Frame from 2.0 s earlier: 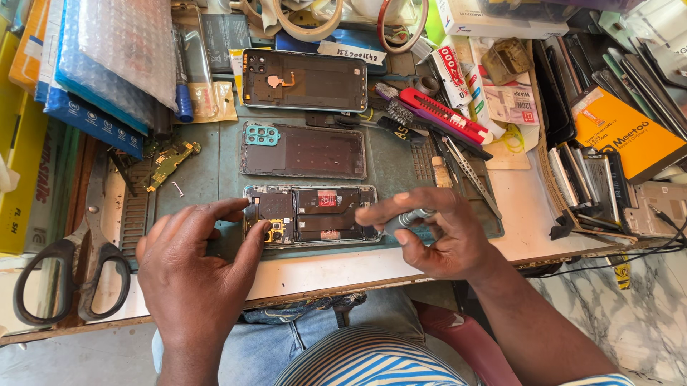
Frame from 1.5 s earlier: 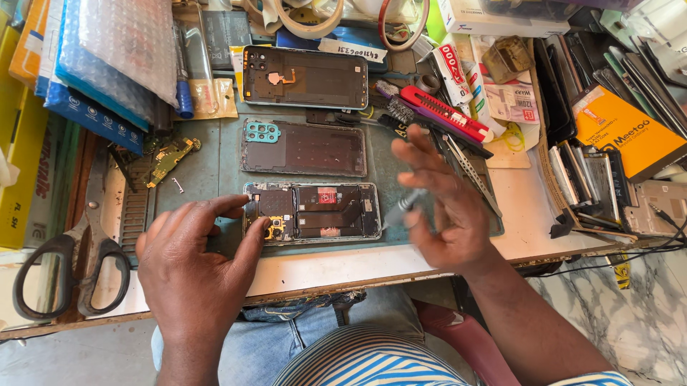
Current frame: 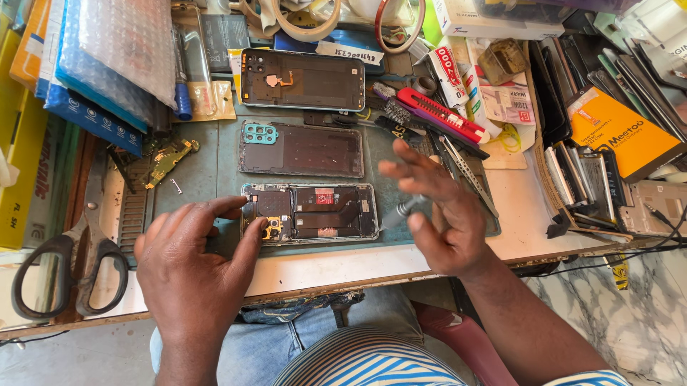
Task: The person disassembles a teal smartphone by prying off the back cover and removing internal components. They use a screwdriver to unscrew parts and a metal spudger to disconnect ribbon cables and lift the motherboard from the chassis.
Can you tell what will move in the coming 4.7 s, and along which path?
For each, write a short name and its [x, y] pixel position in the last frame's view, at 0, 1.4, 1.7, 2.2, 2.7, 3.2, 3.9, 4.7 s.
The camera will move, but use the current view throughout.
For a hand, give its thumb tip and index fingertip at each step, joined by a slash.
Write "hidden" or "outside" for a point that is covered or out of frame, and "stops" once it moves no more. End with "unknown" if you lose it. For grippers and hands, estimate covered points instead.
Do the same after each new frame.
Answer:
small gray precision screwdriver: [406, 208] [404, 209] [401, 205] [413, 194] [403, 206] [400, 214] [404, 224] [403, 216]
right hand: [404, 210]/[401, 189] [402, 218]/[401, 188] [389, 228]/[402, 174] [409, 212]/[422, 153] [397, 223]/[401, 174] [394, 231]/[399, 185] [397, 241]/[400, 200] [403, 222]/[394, 187]

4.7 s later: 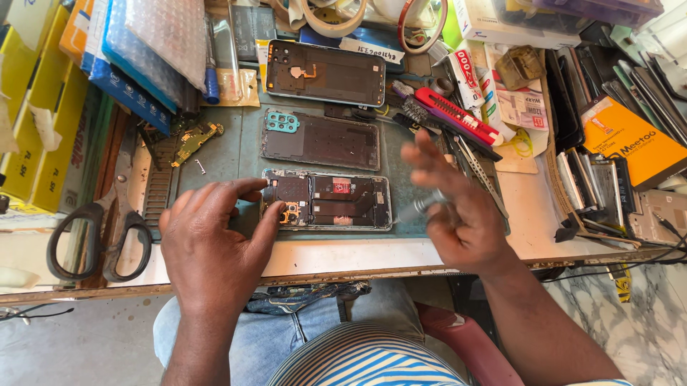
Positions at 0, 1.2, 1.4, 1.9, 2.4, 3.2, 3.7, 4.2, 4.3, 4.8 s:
small gray precision screwdriver: [421, 205] [418, 203] [417, 205] [420, 202] [423, 205] [421, 203] [416, 201] [412, 201] [410, 204] [405, 202]
left hand: [278, 207]/[260, 189] [277, 210]/[262, 166] [294, 235]/[262, 156] [296, 234]/[245, 139] [302, 228]/[264, 160] [300, 226]/[274, 161] [303, 225]/[303, 186] [302, 224]/[306, 183] [301, 226]/[308, 183] [301, 220]/[322, 184]
right hand: [419, 212]/[415, 175] [400, 231]/[418, 163] [395, 231]/[417, 164] [397, 220]/[418, 165] [401, 216]/[421, 167] [399, 213]/[420, 166] [394, 214]/[411, 169] [390, 214]/[403, 167] [387, 216]/[400, 170] [386, 214]/[393, 169]

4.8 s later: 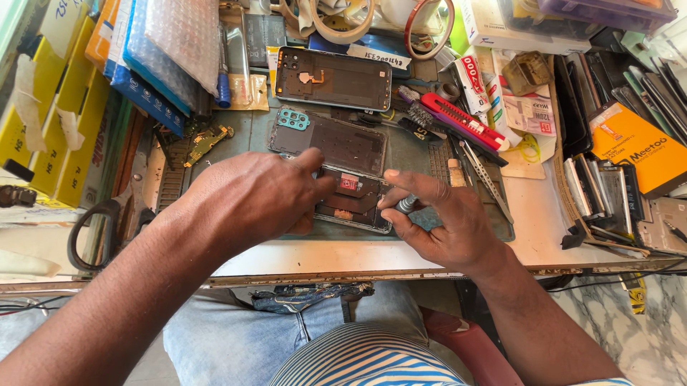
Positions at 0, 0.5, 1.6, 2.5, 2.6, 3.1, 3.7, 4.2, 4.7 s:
small gray precision screwdriver: [406, 204] [402, 203] [407, 204] [420, 201] [425, 196] [409, 102] [361, 120] [284, 167] [280, 171]
opened smartphone chassis with battery: [332, 197] [330, 199] [327, 199] [324, 202] [325, 200] [324, 202] [311, 206] [299, 207] [299, 209]
left hand: [304, 221]/[326, 186] [293, 210]/[332, 179] [282, 228]/[326, 138] [286, 234]/[304, 130] [291, 232]/[303, 131] [292, 232]/[301, 138] [288, 237]/[274, 113] [294, 237]/[245, 96] [296, 234]/[240, 94]
right hand: [388, 216]/[394, 172] [384, 216]/[386, 171] [393, 220]/[401, 172] [416, 218]/[424, 156] [419, 210]/[432, 145] [395, 111]/[402, 95] [337, 140]/[342, 115] [278, 191]/[262, 142] [272, 193]/[260, 149]

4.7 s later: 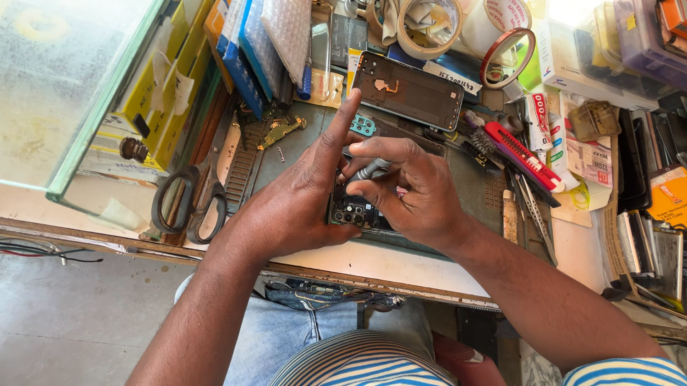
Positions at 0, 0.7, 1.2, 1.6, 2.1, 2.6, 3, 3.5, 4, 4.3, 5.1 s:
small gray precision screwdriver: [367, 170] [366, 177] [364, 184] [371, 171] [372, 183] [370, 176] [404, 151] [417, 131] [389, 191] [397, 182] [414, 146]
black motherboard cover plate: [342, 199] [342, 199] [342, 199] [342, 199] [342, 199] [342, 199] [342, 199] [347, 186] [346, 187] [354, 172] [372, 141]
left hand: [357, 233]/[348, 91] [356, 234]/[345, 92] [357, 233]/[343, 88] [357, 233]/[354, 93] [352, 237]/[368, 160] [353, 233]/[375, 157] [355, 222]/[375, 158] [329, 177]/[362, 142] [327, 175]/[353, 139] [329, 161]/[342, 116] [323, 160]/[347, 131]
right hand: [351, 189]/[356, 146] [355, 195]/[355, 148] [361, 194]/[362, 145] [360, 194]/[365, 138] [358, 207]/[364, 157] [364, 195]/[373, 140] [397, 172]/[426, 114] [415, 148]/[401, 108] [366, 239]/[349, 160] [374, 220]/[365, 144] [383, 171]/[399, 134]

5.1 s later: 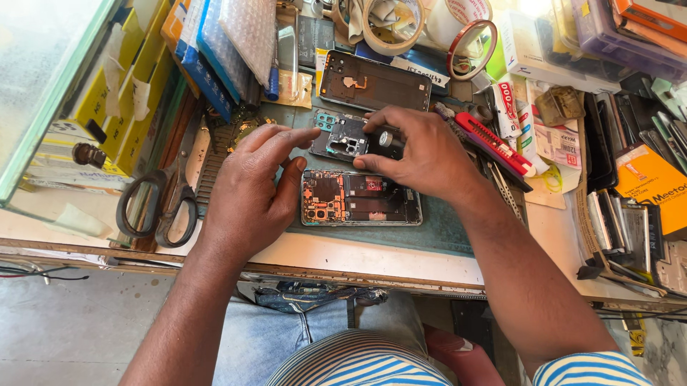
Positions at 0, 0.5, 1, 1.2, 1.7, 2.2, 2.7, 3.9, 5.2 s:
small gray precision screwdriver: [389, 140] [412, 144] [421, 161] [422, 161] [417, 149] [392, 194] [377, 218] [404, 179] [394, 196]
left hand: [295, 160]/[316, 130] [297, 156]/[312, 137] [308, 171]/[310, 157] [309, 176]/[311, 158] [313, 178]/[313, 157] [313, 183]/[311, 158] [316, 183]/[313, 158] [311, 183]/[314, 167] [311, 198]/[329, 196]
right hand: [360, 167]/[374, 130] [384, 166]/[390, 151] [401, 180]/[406, 169] [403, 179]/[408, 168] [399, 166]/[402, 156] [388, 201]/[363, 192] [388, 218]/[352, 205] [387, 189]/[373, 174] [384, 206]/[367, 191]

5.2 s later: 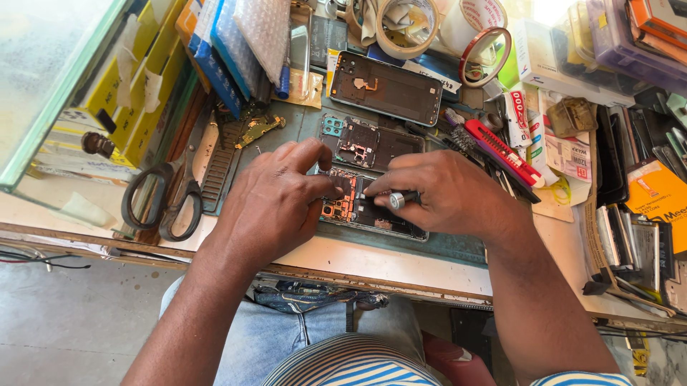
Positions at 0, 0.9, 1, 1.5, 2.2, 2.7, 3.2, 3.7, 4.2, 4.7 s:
small gray precision screwdriver: [399, 199] [369, 205] [366, 204] [359, 209] [359, 200] [451, 189] [471, 216] [457, 223] [442, 220] [445, 231]
opened smartphone chassis with battery: [368, 206] [356, 218] [356, 217] [363, 219] [364, 215] [366, 206] [369, 203] [370, 203] [367, 203] [365, 206]
left hand: [317, 199]/[334, 197] [311, 197]/[335, 193] [311, 195]/[334, 192] [310, 193]/[327, 190] [308, 194]/[323, 192] [310, 199]/[333, 191] [325, 212]/[343, 178] [347, 237]/[356, 166] [335, 229]/[355, 161] [340, 238]/[354, 168]
right hand: [389, 209]/[373, 194] [374, 217]/[356, 213] [373, 217]/[353, 213] [365, 211]/[350, 212] [363, 221]/[352, 210] [450, 198]/[421, 182] [464, 224]/[452, 198] [424, 238]/[427, 190] [416, 250]/[418, 193] [413, 252]/[420, 198]

